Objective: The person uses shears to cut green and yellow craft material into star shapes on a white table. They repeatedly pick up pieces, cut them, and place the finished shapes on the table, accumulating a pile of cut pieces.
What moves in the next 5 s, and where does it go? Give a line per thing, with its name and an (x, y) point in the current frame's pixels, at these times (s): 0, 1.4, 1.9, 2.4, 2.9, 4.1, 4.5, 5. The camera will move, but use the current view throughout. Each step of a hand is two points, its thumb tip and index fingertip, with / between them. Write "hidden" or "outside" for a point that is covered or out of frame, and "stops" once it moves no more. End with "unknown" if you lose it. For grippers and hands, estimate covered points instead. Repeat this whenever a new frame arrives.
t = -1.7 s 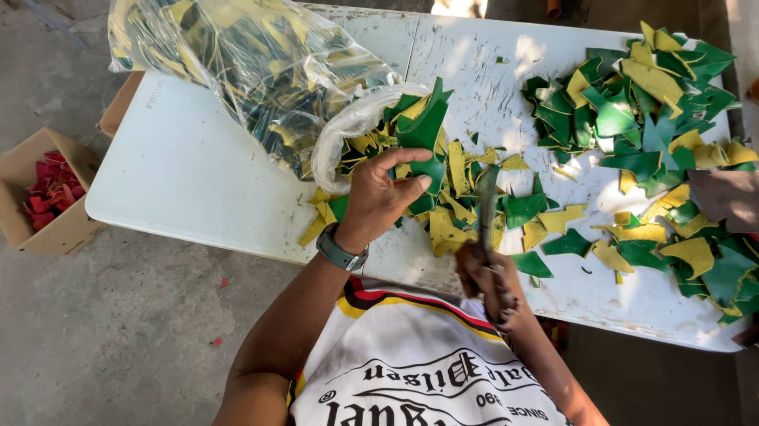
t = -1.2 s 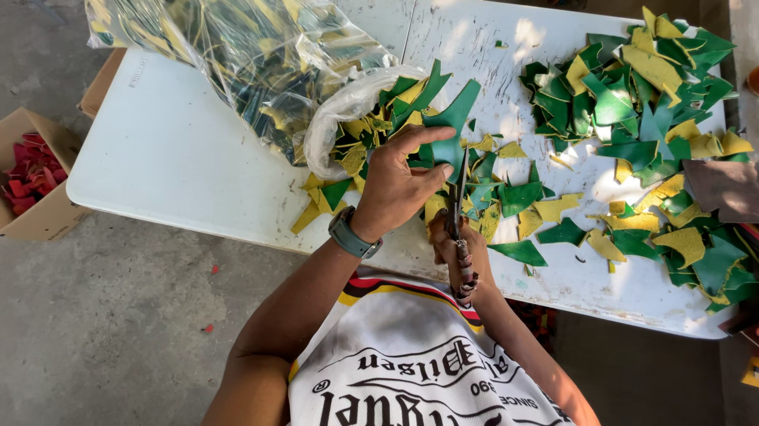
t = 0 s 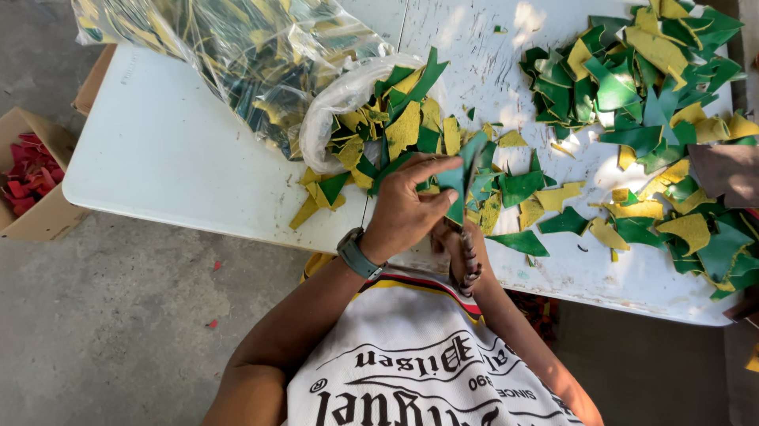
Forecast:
large black shears with wrapped handles: (465, 211) (572, 241) (583, 231) (585, 228) (498, 210) (495, 196) (499, 184) (483, 195)
glossy green scrap with tapered tip: (455, 180) (634, 67) (614, 80) stops
green scrap with narrow tail and yellow back: (331, 187) (331, 187) (331, 187) (359, 201) (393, 193) (438, 212) (439, 183) (434, 180)
left hand: (451, 188)/(458, 153) (605, 67)/(609, 42) (318, 182)/(308, 166) (355, 211)/(345, 198) (384, 214)/(380, 209) (427, 217)/(429, 219) (441, 192)/(428, 187) (440, 186)/(425, 182)
right hand: (440, 228)/(436, 236) (545, 256)/(526, 275) (560, 248)/(542, 263) (561, 244)/(546, 260) (467, 232)/(466, 238) (445, 224)/(459, 217) (452, 198)/(458, 203) (437, 210)/(456, 200)

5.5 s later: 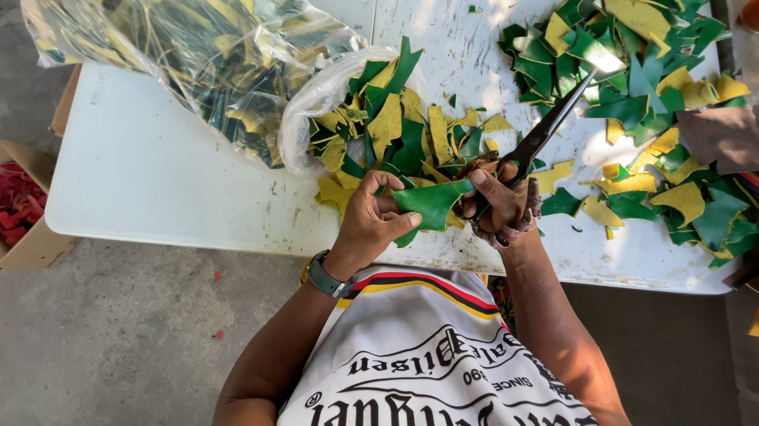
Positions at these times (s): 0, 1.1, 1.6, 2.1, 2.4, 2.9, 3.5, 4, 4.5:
large black shears with wrapped handles: (522, 156) (442, 223) (451, 186) (459, 197) (492, 166) (479, 197) (456, 208) (458, 210) (455, 204)
green scrap with narrow tail and yellow back: (429, 202) (390, 115) (434, 145) (422, 146) (435, 173) (417, 135) (423, 131) (434, 137) (433, 135)
left hand: (417, 219)/(403, 190) (388, 131)/(367, 86) (428, 160)/(407, 153) (421, 164)/(408, 129) (429, 183)/(436, 142) (415, 160)/(405, 94) (423, 151)/(420, 80) (435, 159)/(437, 89) (435, 153)/(439, 93)
right hand: (477, 171)/(475, 176) (441, 256)/(437, 262) (435, 204)/(423, 209) (443, 210)/(442, 235) (453, 198)/(455, 203) (461, 212)/(458, 227) (441, 228)/(438, 226) (441, 228)/(443, 239) (443, 228)/(441, 242)

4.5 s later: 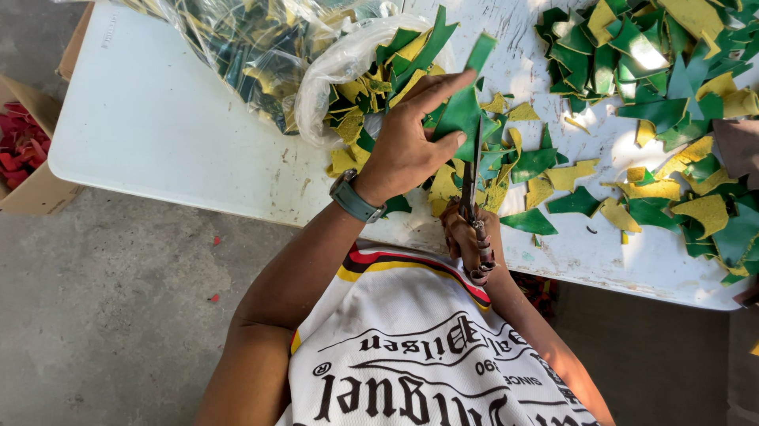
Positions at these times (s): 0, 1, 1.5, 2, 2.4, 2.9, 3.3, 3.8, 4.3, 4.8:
large black shears with wrapped handles: (468, 192) (465, 195) (467, 195) (471, 192) (469, 192) (467, 193) (479, 193) (477, 195) (478, 193) (485, 197)
green scrap with narrow tail and yellow back: (459, 116) (455, 120) (457, 120) (469, 125) (465, 131) (461, 134) (470, 145) (470, 150) (467, 154) (472, 171)
left hand: (458, 136)/(472, 71) (456, 122)/(468, 77) (455, 139)/(474, 78) (465, 145)/(489, 86) (463, 150)/(484, 91) (462, 153)/(477, 93) (466, 164)/(485, 96) (464, 168)/(484, 110) (464, 172)/(483, 120) (467, 189)/(485, 130)
right hand: (453, 216)/(450, 229) (447, 218)/(445, 228) (452, 222)/(449, 228) (453, 212)/(447, 219) (453, 211)/(450, 220) (449, 210)/(446, 219) (459, 207)/(454, 218) (455, 206)/(452, 217) (454, 198)/(453, 218) (456, 208)/(458, 219)

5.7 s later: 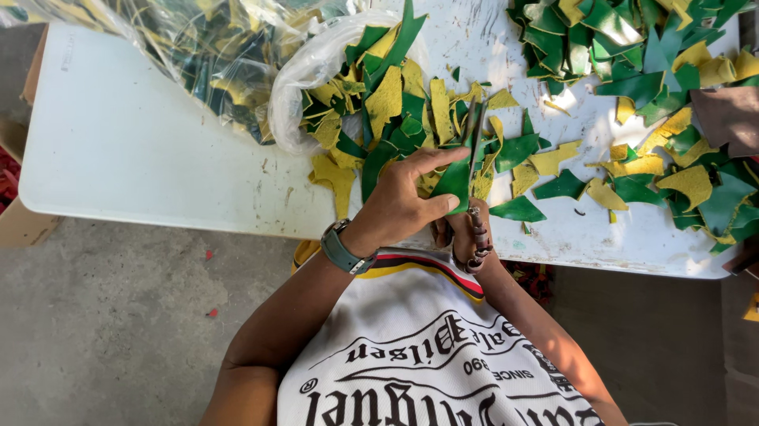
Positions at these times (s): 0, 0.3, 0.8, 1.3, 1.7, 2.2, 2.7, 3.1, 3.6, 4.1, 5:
large black shears with wrapped handles: (471, 189) (469, 187) (585, 200) (542, 217) (563, 212) (570, 207) (598, 206) (600, 193) (601, 197) (592, 195) (592, 191)
green scrap with narrow tail and yellow back: (454, 181) (445, 181) (555, 16) (567, 45) (567, 45) (567, 14) (558, 7) stops
curved dark green scrap: (375, 166) (375, 166) (375, 166) (375, 166) (375, 166) (375, 166) (375, 166) (375, 166) (451, 159) (458, 163) (458, 163)
left hand: (450, 200)/(463, 152) (440, 196)/(454, 155) (558, 23)/outside outside (473, 49)/(473, 34) (529, 49)/(583, 18) (328, 122)/(322, 88) (369, 228)/(362, 194) (446, 228)/(451, 206) (368, 113)/(359, 98) (367, 107)/(356, 99)
right hand: (442, 204)/(443, 226) (451, 202)/(453, 223) (558, 216)/(540, 240) (532, 220)/(516, 233) (540, 223)/(524, 246) (544, 219)/(531, 245) (568, 216)/(553, 234) (574, 206)/(559, 225) (574, 210)/(558, 229) (564, 208)/(549, 225) (564, 207)/(550, 218)

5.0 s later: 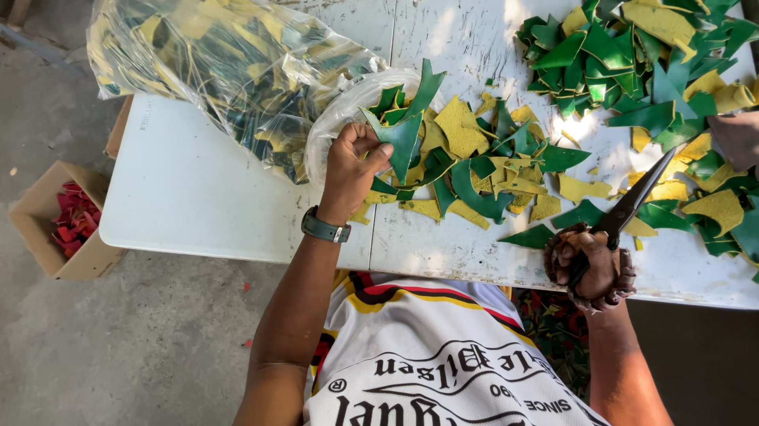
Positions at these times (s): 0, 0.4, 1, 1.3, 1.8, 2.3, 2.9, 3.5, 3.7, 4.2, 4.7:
large black shears with wrapped handles: (617, 219) (542, 231) (508, 247) (519, 238) (487, 213) (475, 210) (475, 208) (481, 205) (483, 207) (491, 204) (586, 225)
triangular dark green scrap: (398, 137) (430, 175) (492, 244) (467, 176) (453, 122) (453, 110) (453, 115) (462, 145) (465, 158) (475, 181) (637, 28)
left hand: (388, 148)/(379, 141) (415, 177)/(421, 167) (473, 239)/(487, 234) (463, 197)/(459, 185) (456, 155)/(454, 120) (459, 150)/(456, 110) (459, 150)/(457, 114) (466, 170)/(464, 128) (466, 175)/(468, 134) (474, 198)/(482, 161) (637, 85)/(630, 29)
right hand: (588, 236)/(575, 247) (524, 256)/(518, 273) (494, 272)/(489, 284) (505, 257)/(503, 280) (472, 235)/(467, 248) (455, 224)/(455, 229) (457, 225)/(452, 235) (460, 221)/(455, 232) (459, 219)/(455, 229) (466, 215)/(466, 237) (557, 244)/(548, 258)

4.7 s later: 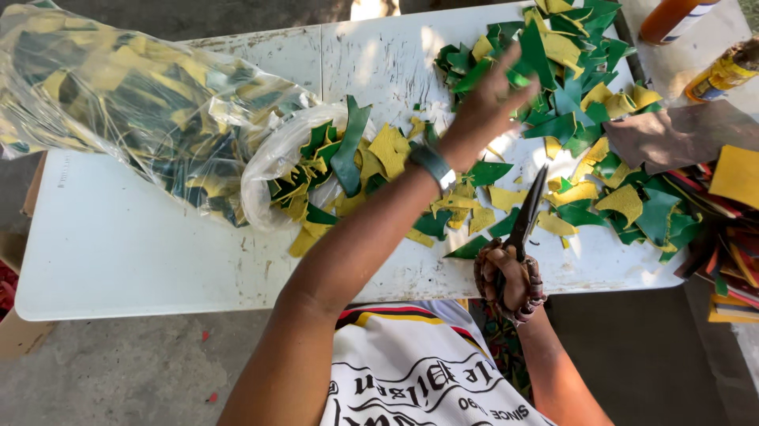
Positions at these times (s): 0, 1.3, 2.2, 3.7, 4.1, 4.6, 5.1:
large black shears with wrapped handles: (521, 231) (526, 226) (526, 226) (430, 219) (438, 218) (425, 237) (418, 226)
triangular dark green scrap: (533, 53) (513, 85) stops
long green scrap with notched end: (349, 144) (341, 128) (351, 145) (365, 196) (368, 207) (342, 158) (339, 162)
left hand: (537, 104)/(525, 55) (360, 162)/(348, 134) (350, 156)/(343, 143) (414, 183)/(407, 174) (423, 197)/(417, 189) (379, 177)/(360, 135) (382, 179)/(371, 139)
right hand: (499, 251)/(493, 266) (505, 242)/(502, 252) (503, 245)/(499, 255) (416, 241)/(415, 252) (421, 237)/(418, 246) (415, 257)/(411, 261) (409, 253)/(407, 262)

